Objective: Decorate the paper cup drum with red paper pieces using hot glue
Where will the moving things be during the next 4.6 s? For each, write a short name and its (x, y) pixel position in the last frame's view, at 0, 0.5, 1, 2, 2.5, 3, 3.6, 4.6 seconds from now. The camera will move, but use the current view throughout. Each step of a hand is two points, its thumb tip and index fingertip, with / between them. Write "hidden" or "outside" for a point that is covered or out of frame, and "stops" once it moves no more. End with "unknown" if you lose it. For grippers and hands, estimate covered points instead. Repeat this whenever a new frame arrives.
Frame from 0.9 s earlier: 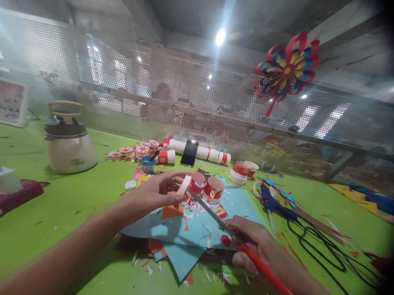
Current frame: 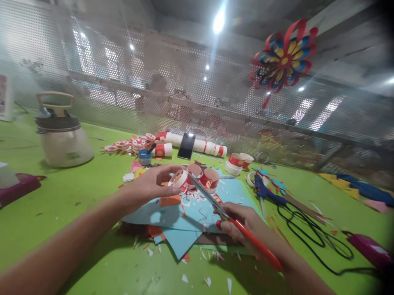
right hand: (219, 223)/(219, 225) (223, 230)/(219, 225) (224, 227)/(219, 225) (221, 229)/(219, 231) (220, 225)/(219, 229) (221, 226)/(220, 228) (219, 229)/(221, 233) (218, 224)/(222, 233)

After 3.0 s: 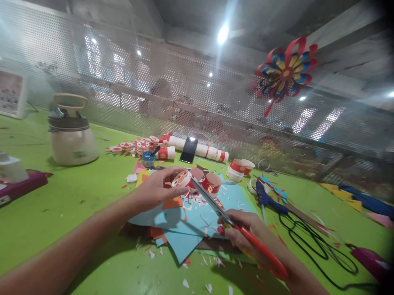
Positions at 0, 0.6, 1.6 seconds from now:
left hand: (188, 189)/(190, 172) (190, 187)/(189, 177) (185, 196)/(193, 176)

